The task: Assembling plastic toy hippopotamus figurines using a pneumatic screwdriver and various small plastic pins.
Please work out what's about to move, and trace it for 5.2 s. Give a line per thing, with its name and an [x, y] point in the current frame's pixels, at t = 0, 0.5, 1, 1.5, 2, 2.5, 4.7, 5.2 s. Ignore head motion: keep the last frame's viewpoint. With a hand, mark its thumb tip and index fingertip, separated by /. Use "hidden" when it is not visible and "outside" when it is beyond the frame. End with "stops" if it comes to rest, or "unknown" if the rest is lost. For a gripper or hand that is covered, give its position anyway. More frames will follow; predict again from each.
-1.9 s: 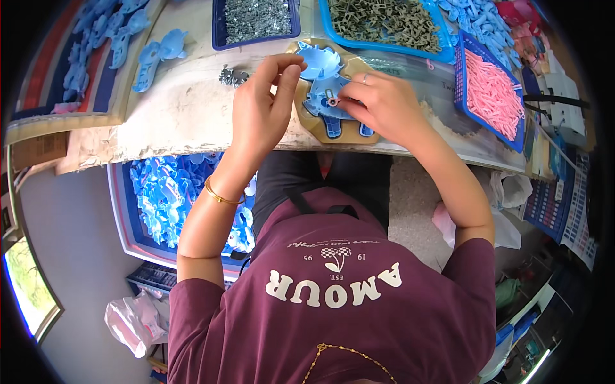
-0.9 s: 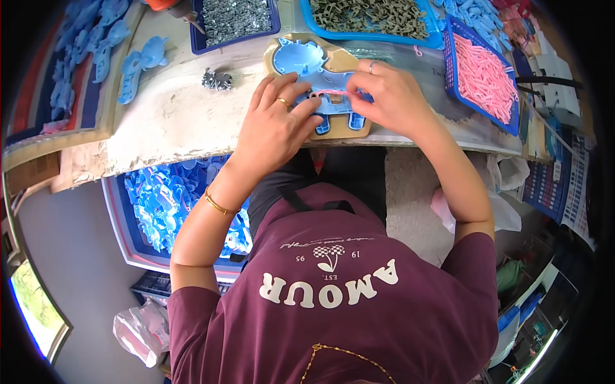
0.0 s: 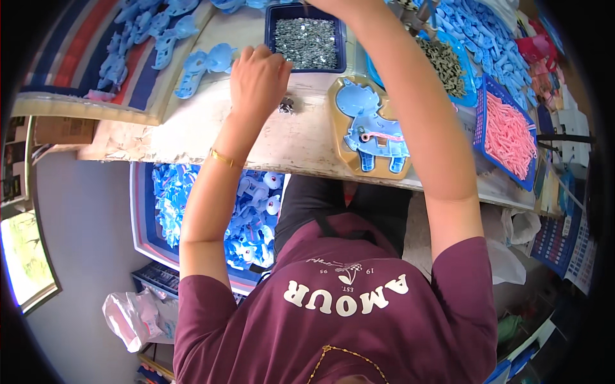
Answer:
orange electric screwdriver: [302, 20] [332, 23] [369, 31] [400, 58] [408, 66] [443, 74] hidden hidden
black and steel pneumatic screwdriver: [421, 17] [421, 17] hidden hidden hidden hidden [424, 60] [404, 64]
left hand: [292, 65]/[283, 67] [316, 61]/[301, 59] [321, 61]/[309, 58] [376, 124]/[368, 115] [378, 128]/[374, 121] [388, 158]/[391, 136] [361, 161]/[370, 144] [362, 161]/[371, 144]
right hand: outside outside [335, 14]/[342, 1] [375, 46]/[373, 23] [386, 55]/[382, 31] [408, 86]/[410, 64] outside outside

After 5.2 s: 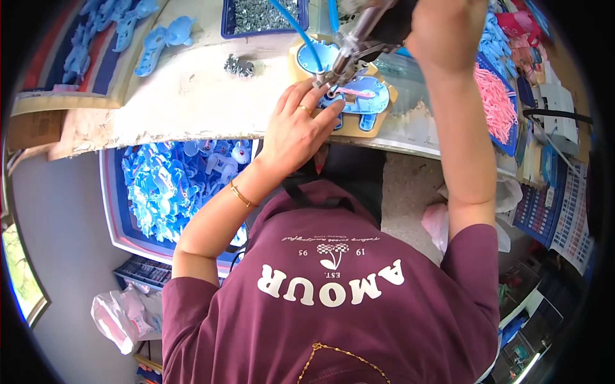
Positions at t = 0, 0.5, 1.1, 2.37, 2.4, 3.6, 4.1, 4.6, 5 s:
blue hippo body shell: [346, 86] [356, 76] [423, 109] hidden hidden hidden hidden hidden hidden
pink plastic lever: [354, 92] [371, 87] [432, 115] hidden hidden hidden hidden hidden hidden
blue hippo leg piece: hidden hidden hidden hidden hidden [399, 100] [342, 95] [332, 102] [332, 112]
left hand: [332, 122]/[341, 103] [351, 109]/[350, 101] [417, 144]/[411, 118] [207, 153]/[202, 129] [215, 151]/[211, 127] [370, 138]/[392, 114] [329, 132]/[343, 110] [333, 134]/[337, 112] [293, 112]/[297, 89]

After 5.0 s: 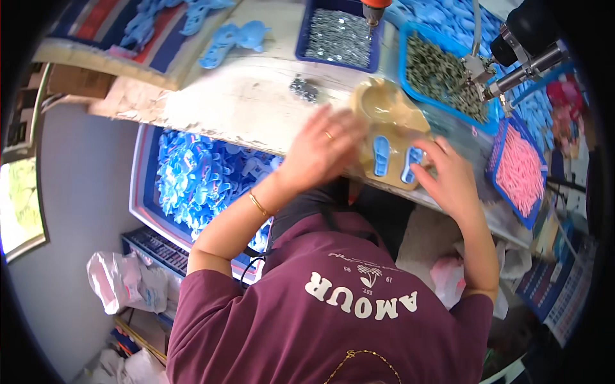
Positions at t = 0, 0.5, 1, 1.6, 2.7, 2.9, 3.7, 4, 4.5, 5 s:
blue hippo body shell: [234, 39] [234, 53] [257, 86] [403, 125] [398, 130] [400, 129] [392, 126] stops
left hand: [344, 145]/[354, 125] [223, 63]/[222, 57] [255, 112]/[248, 76] [355, 159]/[351, 109] [401, 173]/[414, 131] [399, 173]/[413, 133] [382, 162]/[396, 130] [392, 139]/[409, 115] [393, 131]/[402, 118] [396, 136]/[402, 130]
right hand: [417, 167]/[418, 148] [409, 154]/[408, 146] [377, 161]/[378, 135] [405, 167]/[399, 144] [416, 167]/[424, 134] [415, 169]/[424, 135] [464, 100]/[465, 100] [461, 85]/[461, 80] [454, 133]/[454, 122] [487, 145]/[495, 137]

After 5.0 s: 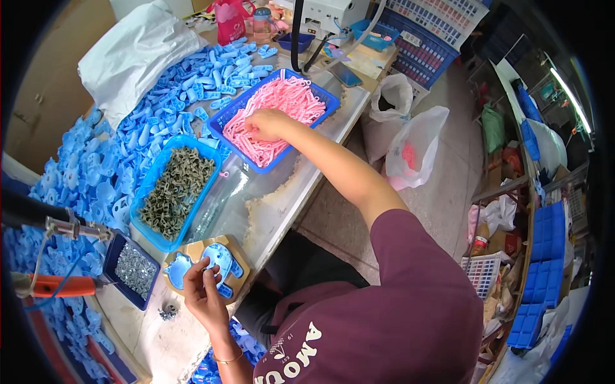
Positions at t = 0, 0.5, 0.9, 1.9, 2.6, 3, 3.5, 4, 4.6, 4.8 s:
pink plastic lever: hidden hidden hidden [195, 278] [217, 268] [219, 266] [220, 271] [216, 275] stops
small olive plastic pin: [208, 266] [208, 271] [207, 274] [191, 280] [212, 271] [214, 271] [214, 276] [212, 277] [209, 276] hidden
left hand: [205, 271]/[203, 262] [204, 275]/[201, 267] [201, 277]/[199, 271] [186, 283]/[188, 278] [198, 268]/[207, 265] [200, 269]/[208, 267] [199, 272]/[208, 270] [199, 275]/[207, 272] [200, 292]/[194, 287] [219, 289]/[208, 282]
right hand: [253, 143]/[248, 130] [254, 145]/[250, 137] [259, 129]/[258, 125] [212, 280]/[204, 281] [226, 269]/[211, 259] [228, 267]/[215, 259] [227, 269]/[215, 264] [220, 275]/[214, 270] [215, 272]/[213, 267] [216, 267]/[211, 264]

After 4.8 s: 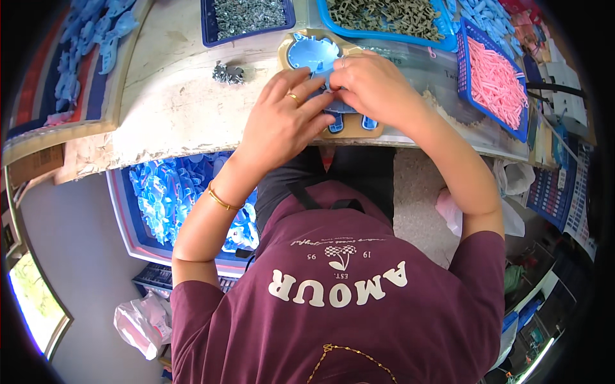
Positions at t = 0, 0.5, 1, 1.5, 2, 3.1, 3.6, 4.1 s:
pink plastic lever: [337, 94] [346, 92] [354, 91] [361, 91] stops
orange electric screwdriver: outside outside outside outside outside [400, 8] [417, 19] [409, 27]
left hand: [327, 113]/[326, 95] [326, 117]/[331, 95] [320, 109]/[321, 90] [275, 16]/[262, 12] [267, 13]/[253, 16] [360, 93]/[348, 83] [367, 104]/[361, 90] [361, 112]/[360, 92]
right hand: [339, 93]/[339, 85] [366, 95]/[369, 91] [270, 26]/outside outside outside outside [361, 10]/outside [380, 22]/[378, 4]

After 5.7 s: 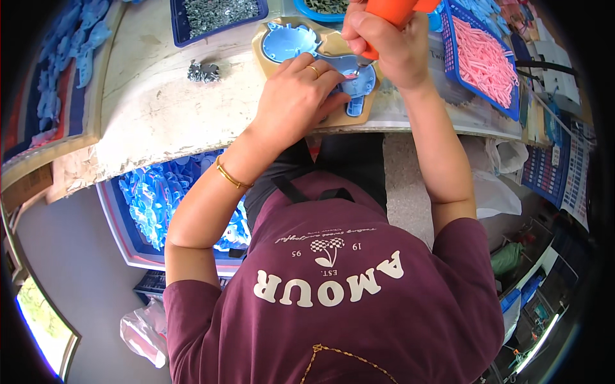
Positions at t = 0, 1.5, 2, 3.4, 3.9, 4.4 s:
left hand: [345, 98]/[334, 83] [320, 112]/[327, 86] [321, 112]/[325, 89] [318, 108]/[320, 86] [326, 86]/[314, 73] [307, 87]/[304, 76]

